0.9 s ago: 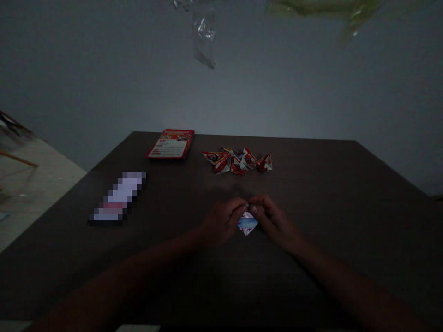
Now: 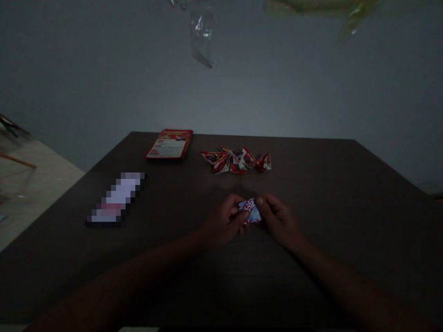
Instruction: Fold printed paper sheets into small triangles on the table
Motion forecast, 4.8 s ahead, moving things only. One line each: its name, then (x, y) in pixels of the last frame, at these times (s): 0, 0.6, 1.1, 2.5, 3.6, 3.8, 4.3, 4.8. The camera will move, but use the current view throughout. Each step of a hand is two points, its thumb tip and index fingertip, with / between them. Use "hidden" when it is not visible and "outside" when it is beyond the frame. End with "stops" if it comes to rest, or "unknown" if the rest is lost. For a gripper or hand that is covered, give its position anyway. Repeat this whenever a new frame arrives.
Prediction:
left hand: (251, 214)/(247, 210) (255, 218)/(249, 215) (246, 206)/(242, 209) (246, 210)/(249, 209) (245, 209)/(247, 208) (245, 209)/(247, 210) (245, 209)/(247, 211) (240, 203)/(242, 205)
right hand: (258, 202)/(254, 210) (256, 206)/(252, 212) (260, 201)/(250, 201) (252, 214)/(250, 216) (254, 211)/(248, 209) (254, 211)/(249, 210) (254, 209)/(247, 209) (257, 205)/(252, 206)

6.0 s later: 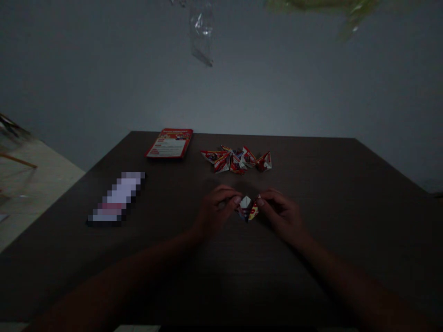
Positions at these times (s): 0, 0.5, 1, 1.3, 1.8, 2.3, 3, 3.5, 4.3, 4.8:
blue printed origami paper: (248, 207) (250, 199) (248, 194) (244, 198) (242, 202) stops
left hand: (240, 199)/(243, 198) (233, 193)/(236, 190) (227, 187)/(229, 191) (227, 191)/(228, 194) (227, 197)/(227, 199) (229, 203)/(234, 205) (239, 205)/(234, 204) (239, 206)/(233, 205) (244, 212)/(239, 200) (243, 216)/(240, 202)
right hand: (259, 203)/(256, 202) (268, 194)/(266, 194) (270, 191)/(269, 194) (263, 194)/(263, 201) (260, 200)/(263, 204) (257, 204)/(251, 205) (249, 204)/(251, 206) (245, 206)/(251, 207) (250, 210)/(250, 203) (251, 212)/(251, 208)

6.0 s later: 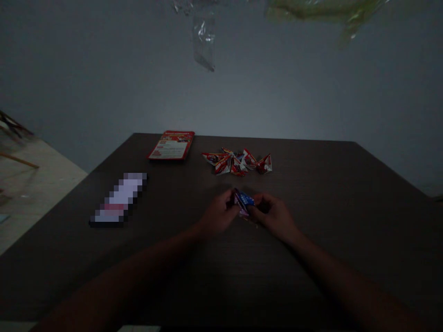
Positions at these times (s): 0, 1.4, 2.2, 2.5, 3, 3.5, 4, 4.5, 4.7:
blue printed origami paper: (244, 204) (246, 211) (236, 202) (236, 200) (243, 191) (259, 178) (286, 166) (281, 170) (281, 170)
left hand: (241, 206)/(245, 197) (242, 208)/(245, 193) (231, 198)/(234, 189) (230, 198)/(232, 186) (236, 199)/(232, 184) (236, 207)/(239, 195) (235, 207)/(239, 198) stops
right hand: (250, 207)/(250, 204) (247, 207)/(252, 209) (244, 224)/(240, 221) (245, 224)/(239, 220) (255, 205)/(253, 207) (267, 195)/(265, 193) (288, 178)/(288, 178) (280, 183)/(278, 177) (272, 189)/(271, 186)

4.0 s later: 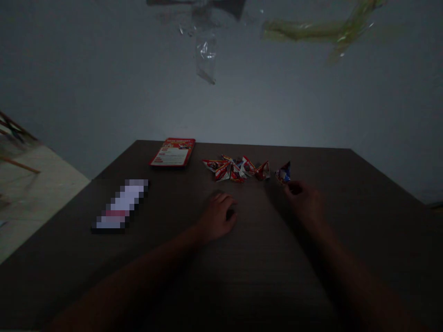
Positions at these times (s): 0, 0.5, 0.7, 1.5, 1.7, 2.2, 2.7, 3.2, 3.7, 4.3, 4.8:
red and pink printed flyer: (173, 152) (173, 152) (173, 152) (173, 152) (173, 152) (173, 152) (173, 152) (171, 152) (175, 170) (211, 230) (243, 222)
left hand: (234, 214)/(238, 206) (234, 215)/(238, 206) (233, 215)/(237, 208) (224, 207)/(228, 202) (218, 203)/(221, 196) (189, 174)/(192, 171) (176, 168)/(178, 170) (177, 165)/(176, 168) (188, 178)/(186, 179) (234, 236)/(230, 235) (212, 213)/(225, 211)
right hand: (285, 186)/(286, 186) (278, 191)/(276, 185) (270, 197)/(269, 194) (257, 204)/(256, 200) (249, 206)/(247, 203) (220, 199)/(220, 199) (220, 198)/(220, 198) (221, 198)/(220, 198) (221, 198)/(221, 196) (239, 245)/(233, 243) (259, 233)/(250, 228)

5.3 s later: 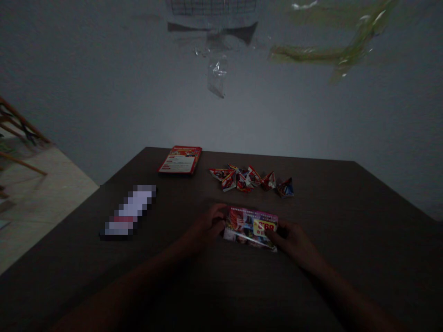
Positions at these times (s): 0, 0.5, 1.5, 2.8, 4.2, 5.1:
red and pink printed flyer: (251, 229) (252, 231) (255, 229) (259, 221) (254, 223) (254, 222)
left hand: (224, 222)/(229, 209) (243, 251)/(252, 232) (250, 248)/(258, 232) (229, 213)/(232, 198) (233, 211)/(235, 216) (232, 209)/(234, 216)
right hand: (266, 230)/(262, 229) (266, 228)/(264, 219) (268, 225)/(267, 214) (272, 212)/(273, 200) (278, 212)/(274, 213) (278, 212)/(273, 214)

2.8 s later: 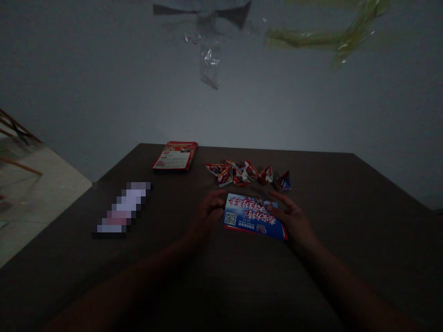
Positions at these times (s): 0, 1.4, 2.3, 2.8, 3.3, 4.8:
left hand: (223, 208)/(226, 192) (227, 206)/(229, 211) stops
right hand: (267, 206)/(269, 194) (273, 206)/(269, 207) (273, 205)/(269, 208) (273, 205)/(270, 210) (274, 206)/(269, 210) (270, 205)/(268, 214)

